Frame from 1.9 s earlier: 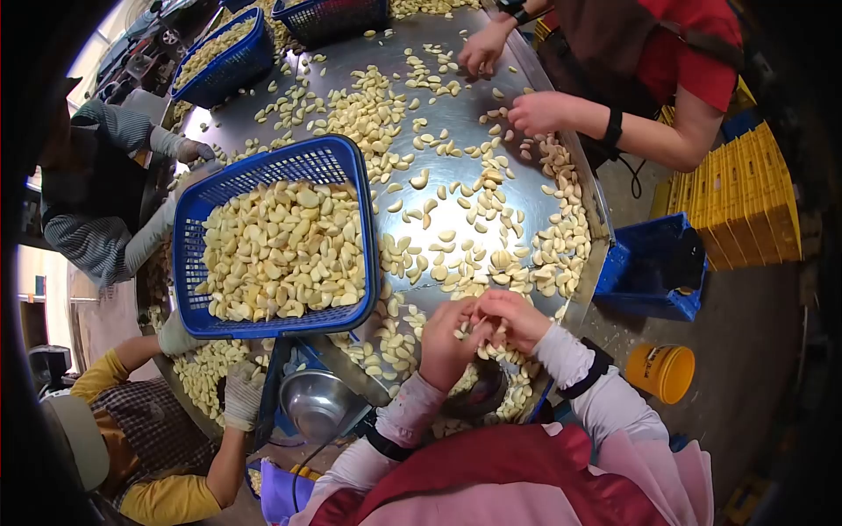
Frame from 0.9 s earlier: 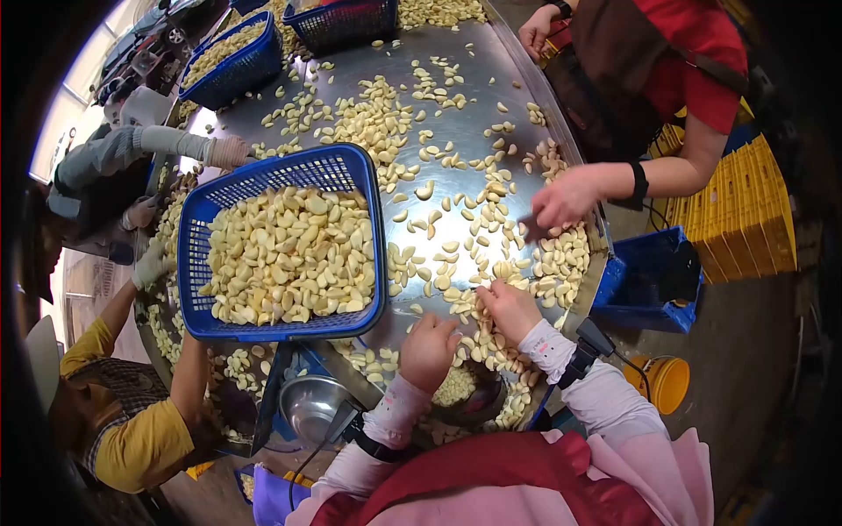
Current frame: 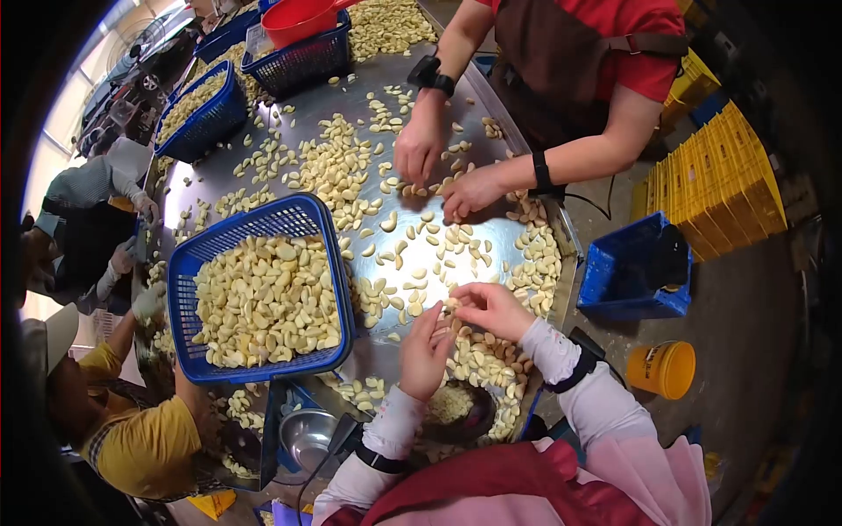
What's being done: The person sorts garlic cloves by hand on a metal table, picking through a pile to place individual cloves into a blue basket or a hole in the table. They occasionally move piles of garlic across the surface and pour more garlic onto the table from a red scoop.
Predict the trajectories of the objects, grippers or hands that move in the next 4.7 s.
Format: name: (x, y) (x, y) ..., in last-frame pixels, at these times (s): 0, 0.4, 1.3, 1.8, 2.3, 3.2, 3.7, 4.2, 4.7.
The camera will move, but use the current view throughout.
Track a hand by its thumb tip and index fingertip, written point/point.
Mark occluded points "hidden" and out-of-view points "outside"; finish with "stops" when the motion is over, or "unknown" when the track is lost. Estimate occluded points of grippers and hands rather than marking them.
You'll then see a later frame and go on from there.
peeled garlic clove: (451, 304) (451, 341) (481, 356) hidden hidden hidden hidden hidden hidden
pile of garlic cloves: hidden hidden hidden hidden hidden (330, 296) (304, 282) (358, 297) (411, 335)
left hand: (450, 338)/(445, 316) (447, 339)/(450, 326) (471, 334)/(482, 361) (446, 323)/(428, 294) (484, 392)/(490, 361) (386, 375)/(353, 362) (348, 345)/(331, 342) (340, 339)/(301, 295) (357, 353)/(348, 325)
right hand: (460, 312)/(454, 303) (455, 326)/(465, 333) (484, 328)/(499, 339) (554, 322)/(552, 334) (436, 291)/(437, 287) (506, 332)/(498, 269) (333, 297)/(319, 271) (367, 278)/(355, 253) (434, 299)/(435, 285)

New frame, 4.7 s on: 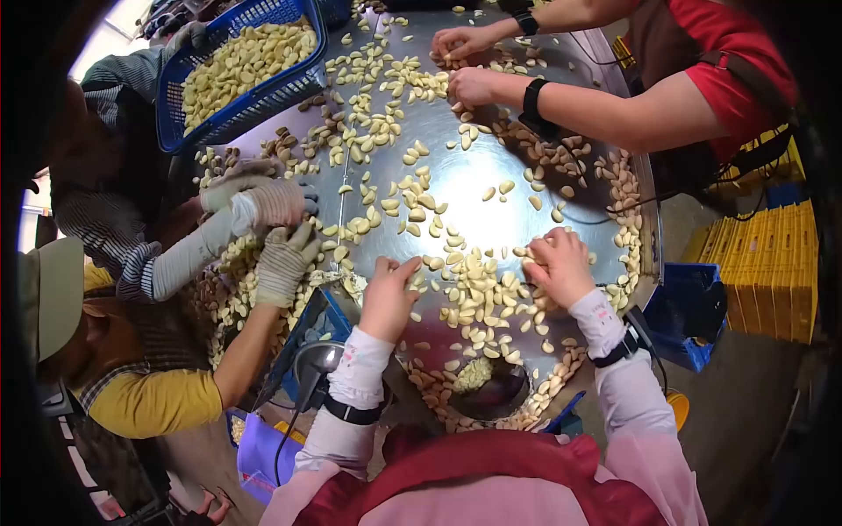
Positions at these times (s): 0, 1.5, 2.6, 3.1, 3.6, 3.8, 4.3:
pile of garlic cloves: (483, 296) (510, 320) hidden hidden hidden hidden hidden
left hand: (416, 297)/(417, 263) (499, 288)/(495, 273) (432, 323)/(424, 289) (466, 317)/(455, 282) (463, 297)/(453, 282) (460, 304)/(455, 276) (461, 301)/(458, 293)
right hand: (520, 267)/(525, 253) (520, 260)/(515, 257) (430, 129)/(433, 122) (486, 169)/(485, 154) (487, 191)/(486, 175) (461, 104)/(462, 105) (441, 65)/(444, 65)

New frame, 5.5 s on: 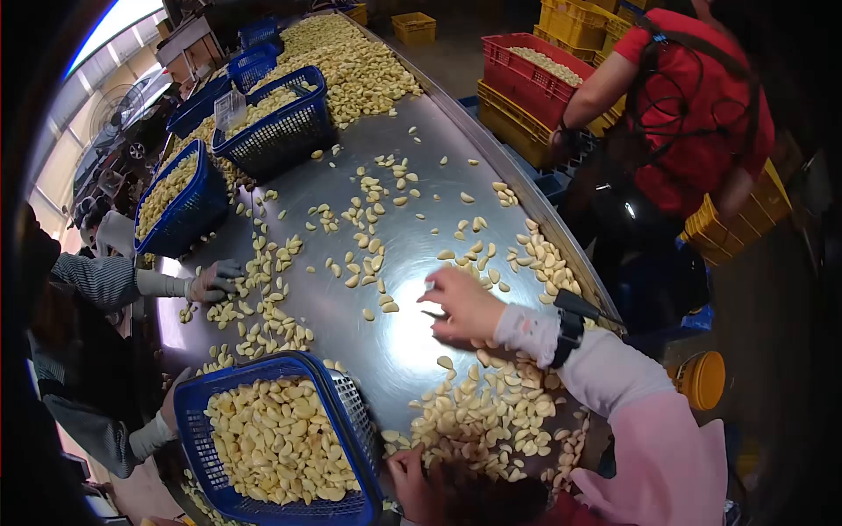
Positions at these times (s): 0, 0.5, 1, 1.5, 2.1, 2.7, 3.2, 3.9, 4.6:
pile of garlic cloves: (480, 410) (480, 410) (480, 410) (480, 410) (480, 410) (480, 410) (480, 410) (480, 410) (480, 438)
left hand: (436, 465)/(422, 448) (429, 462)/(418, 448) (426, 463)/(420, 452) (425, 462)/(424, 452) (460, 470)/(460, 463) (478, 461)/(478, 455) (468, 500)/(468, 495) (519, 499)/(514, 492) (496, 489)/(474, 468)
right hand: (439, 344)/(425, 318) (514, 300)/(529, 265) (570, 338)/(573, 321) (518, 313)/(506, 307) (555, 382)/(550, 384) (459, 466)/(461, 473) (538, 471)/(539, 466) (518, 485)/(526, 477) (498, 439)/(462, 405)

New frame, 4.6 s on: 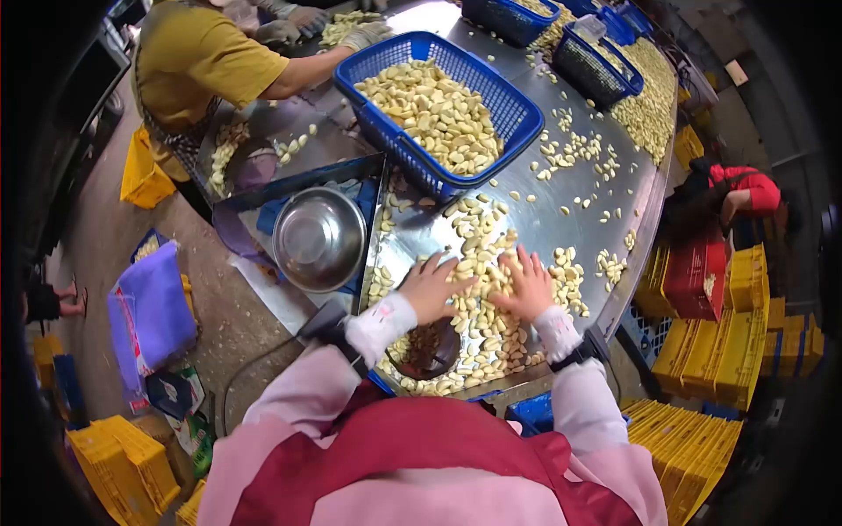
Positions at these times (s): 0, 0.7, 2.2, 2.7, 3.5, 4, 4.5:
pile of garlic cloves: (484, 283) (471, 266) hidden hidden hidden hidden hidden
left hand: (456, 312)/(472, 281) (441, 329)/(435, 324) (451, 238)/(449, 211) (456, 240)/(451, 211) (458, 247)/(456, 210) (477, 283)/(483, 265) (456, 305)/(464, 292)
right hand: (495, 294)/(510, 254) (495, 262)/(493, 256) (484, 208)/(484, 204) (532, 167)/(529, 168) (497, 212)/(505, 182) (540, 318)/(556, 267) (509, 221)/(511, 218)

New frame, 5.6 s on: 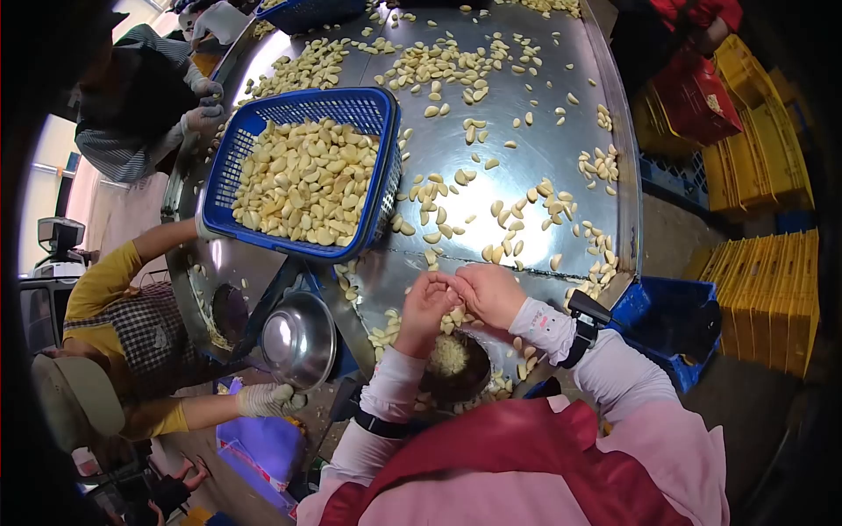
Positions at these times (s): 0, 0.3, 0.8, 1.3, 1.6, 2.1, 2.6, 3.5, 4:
peeled garlic clove: (451, 288) (459, 305) (473, 311) (573, 336) (584, 357) (619, 315) (497, 207) hidden hidden
left hand: (456, 294)/(453, 280) (450, 299)/(458, 299) (463, 303)/(477, 305) (503, 311)/(507, 314) (580, 358)/(580, 351) (591, 396)/(590, 387) (487, 299)/(486, 295) (445, 202)/(443, 184) (481, 243)/(478, 217)
right hand: (451, 284)/(463, 288) (457, 285)/(465, 314) (475, 289)/(476, 316) (566, 348)/(559, 337) (578, 365)/(585, 365) (610, 320)/(613, 318) (496, 229)/(496, 223) (467, 182)/(479, 175) (508, 141)/(508, 146)

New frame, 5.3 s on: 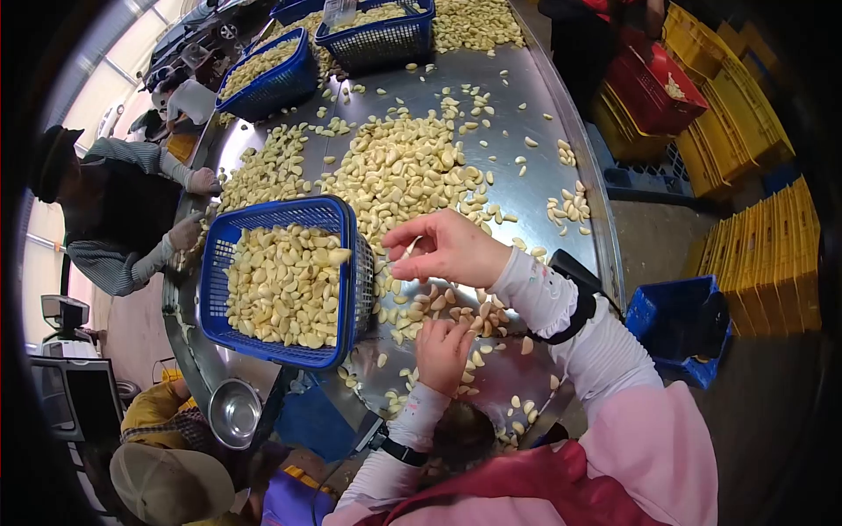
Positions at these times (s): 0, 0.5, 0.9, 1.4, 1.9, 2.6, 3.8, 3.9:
pile of garlic cloves: hidden (449, 320) (443, 325) (441, 379) (419, 394) (429, 398) hidden hidden
left hand: (464, 334)/(462, 328) (398, 347)/(390, 336) (415, 377)/(407, 361) (421, 413)/(399, 382) (416, 409)/(407, 400) (371, 391)/(358, 388) (419, 404)/(415, 394) (422, 408)/(418, 400)
right hand: (408, 270)/(411, 268) (498, 313)/(502, 298) (425, 302)/(425, 270) (475, 360)/(474, 304) (432, 394)/(425, 387) (398, 333)/(397, 303) (450, 338)/(441, 325) (444, 337)/(437, 327)

